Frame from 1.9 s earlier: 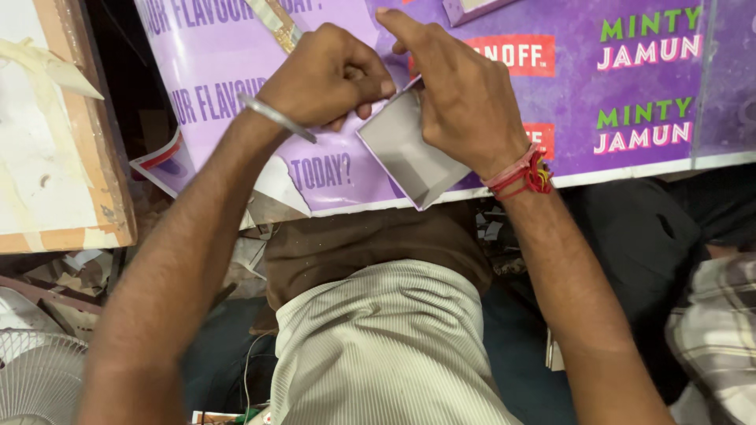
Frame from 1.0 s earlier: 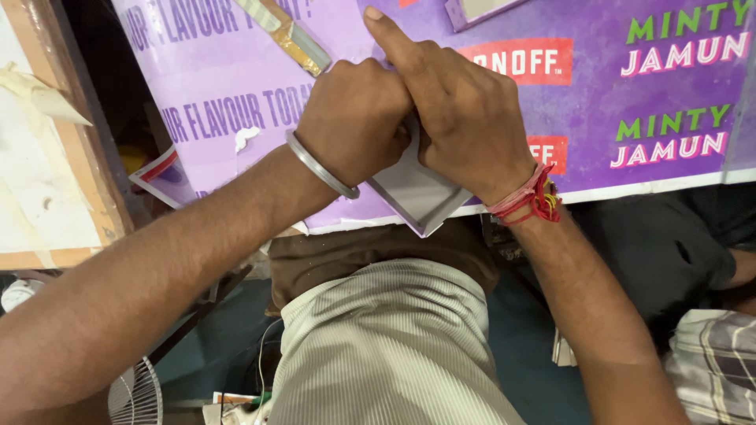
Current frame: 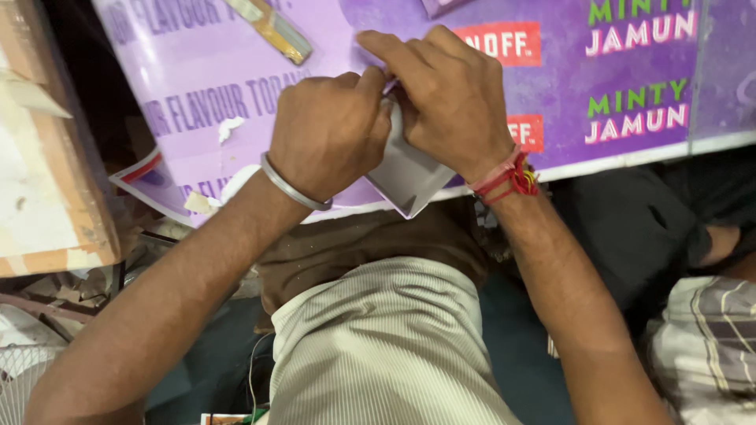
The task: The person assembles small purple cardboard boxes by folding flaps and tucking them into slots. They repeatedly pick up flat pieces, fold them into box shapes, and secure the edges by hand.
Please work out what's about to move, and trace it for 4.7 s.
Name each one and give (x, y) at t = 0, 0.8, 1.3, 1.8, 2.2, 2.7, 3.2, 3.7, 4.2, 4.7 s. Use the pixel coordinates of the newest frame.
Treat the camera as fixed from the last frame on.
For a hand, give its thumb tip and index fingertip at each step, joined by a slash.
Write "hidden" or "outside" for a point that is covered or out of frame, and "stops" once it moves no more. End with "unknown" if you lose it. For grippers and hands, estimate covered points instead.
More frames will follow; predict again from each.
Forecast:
small purple cardboard box: (408, 156) (405, 153) (416, 149) (488, 105) (452, 86) (430, 78) (430, 66) (446, 108) (449, 101) (397, 95)
flat tape-wrapped metal tool: (267, 22) (267, 22) (267, 22) (339, 83) (390, 125) (413, 140) (402, 136) (390, 131) (366, 126) (394, 147)
left hand: (377, 105)/(370, 93) (400, 77)/(382, 88) (395, 53)/(352, 65) (275, 65)/(302, 29) (358, 132)/(371, 107) (400, 165)/(411, 144) (384, 119)/(391, 112) (407, 125)/(403, 98) (371, 132)/(376, 107) (404, 156)/(398, 152)
right hand: (402, 79)/(362, 33) (404, 75)/(353, 25) (392, 105)/(390, 23) (517, 71)/(519, 42) (463, 125)/(482, 16) (430, 115)/(416, 11) (426, 75)/(426, 14) (435, 135)/(532, 63) (445, 92)/(489, 74) (394, 107)/(396, 45)

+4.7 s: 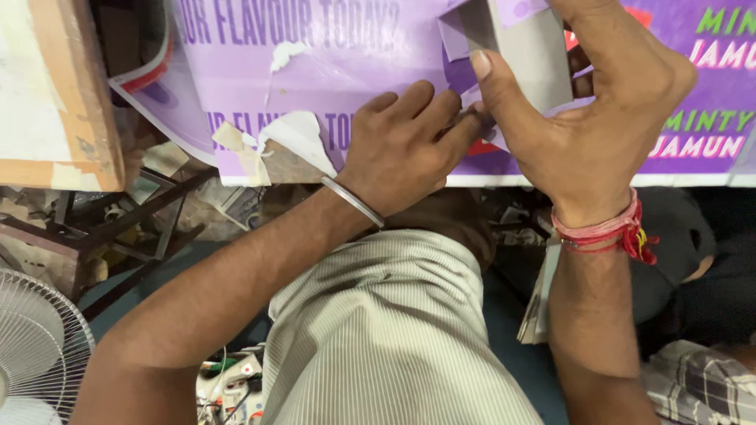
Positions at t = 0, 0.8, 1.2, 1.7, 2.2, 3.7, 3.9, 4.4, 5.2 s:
small purple cardboard box: (510, 59) (511, 47) (515, 61) (514, 50) (512, 49) (470, 34) (474, 34) (476, 34) (482, 52)
flat tape-wrapped metal tool: (475, 116) (454, 72) (442, 47) (435, 18) (437, 24) (448, 94) (408, 20) (451, 92) outside
left hand: (468, 127)/(464, 121) (426, 89)/(445, 80) (413, 70)/(424, 66) (402, 57)/(429, 45) (408, 56)/(418, 46) (408, 124)/(450, 89) (383, 47)/(420, 27) (413, 100)/(446, 80) (319, 25)/outside
right hand: (500, 71)/outside (494, 72)/(533, 27) (492, 85)/(536, 58) (489, 72)/(530, 31) (530, 100)/outside (459, 11)/outside (454, 20)/outside (453, 24)/outside (498, 47)/outside

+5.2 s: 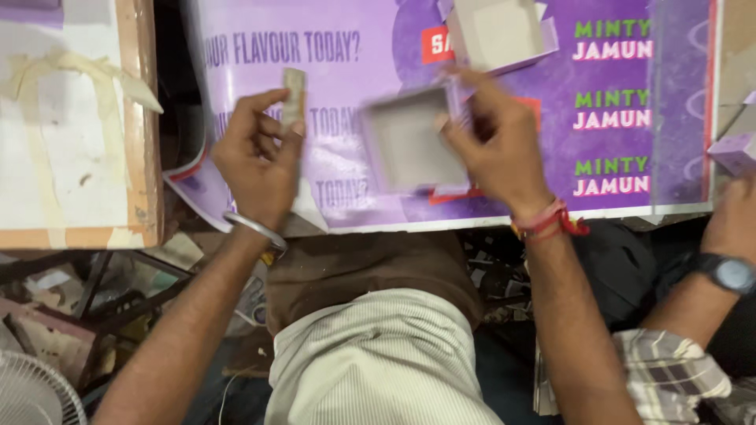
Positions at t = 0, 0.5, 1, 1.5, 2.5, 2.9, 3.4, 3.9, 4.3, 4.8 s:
small purple cardboard box: (499, 29) (499, 29) (499, 29) (473, 124) (464, 155) (462, 157) (464, 172) (465, 186) (464, 176) (465, 174)
flat tape-wrapped metal tool: (292, 109) (302, 107) (303, 110) (307, 106) (311, 126) stops
left hand: (306, 130)/(293, 100) (307, 116)/(290, 82) (309, 123)/(294, 89) (310, 116)/(294, 83) (421, 177)/(411, 100) (424, 168)/(411, 86) (410, 198)/(426, 167) (424, 226)/(433, 218) (431, 229)/(440, 221) (439, 223)/(453, 223)
right hand: (425, 132)/(425, 77) outside (441, 160)/(479, 114) (478, 146)/(495, 119) (470, 154)/(475, 140) (472, 153)/(473, 138) (453, 173)/(471, 146) (436, 257)/(462, 214) (441, 241)/(464, 233) (452, 233)/(471, 228)

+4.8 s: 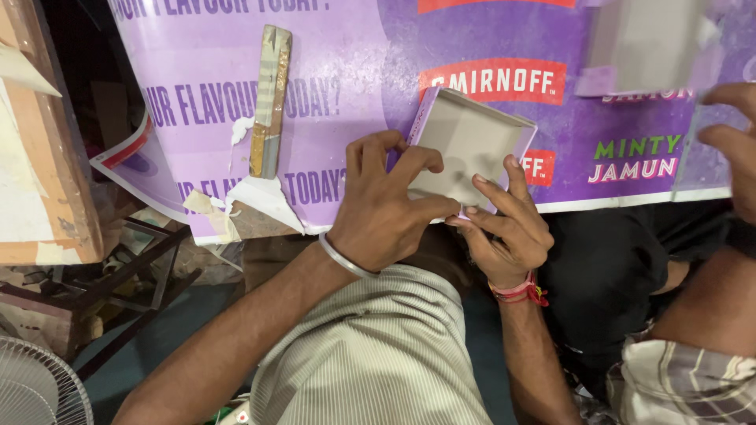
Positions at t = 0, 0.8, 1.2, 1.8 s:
small purple cardboard box: (469, 156) (465, 149) (463, 145) (453, 162)
flat tape-wrapped metal tool: (270, 102) (270, 102) (270, 102) (406, 163)
left hand: (434, 209)/(452, 211) (427, 201)/(443, 184) (295, 102)/(234, 50) (366, 170)/(383, 156)
right hand: (448, 213)/(470, 209) (449, 206)/(458, 199) (492, 172)/(532, 127) (506, 110)/(516, 112)

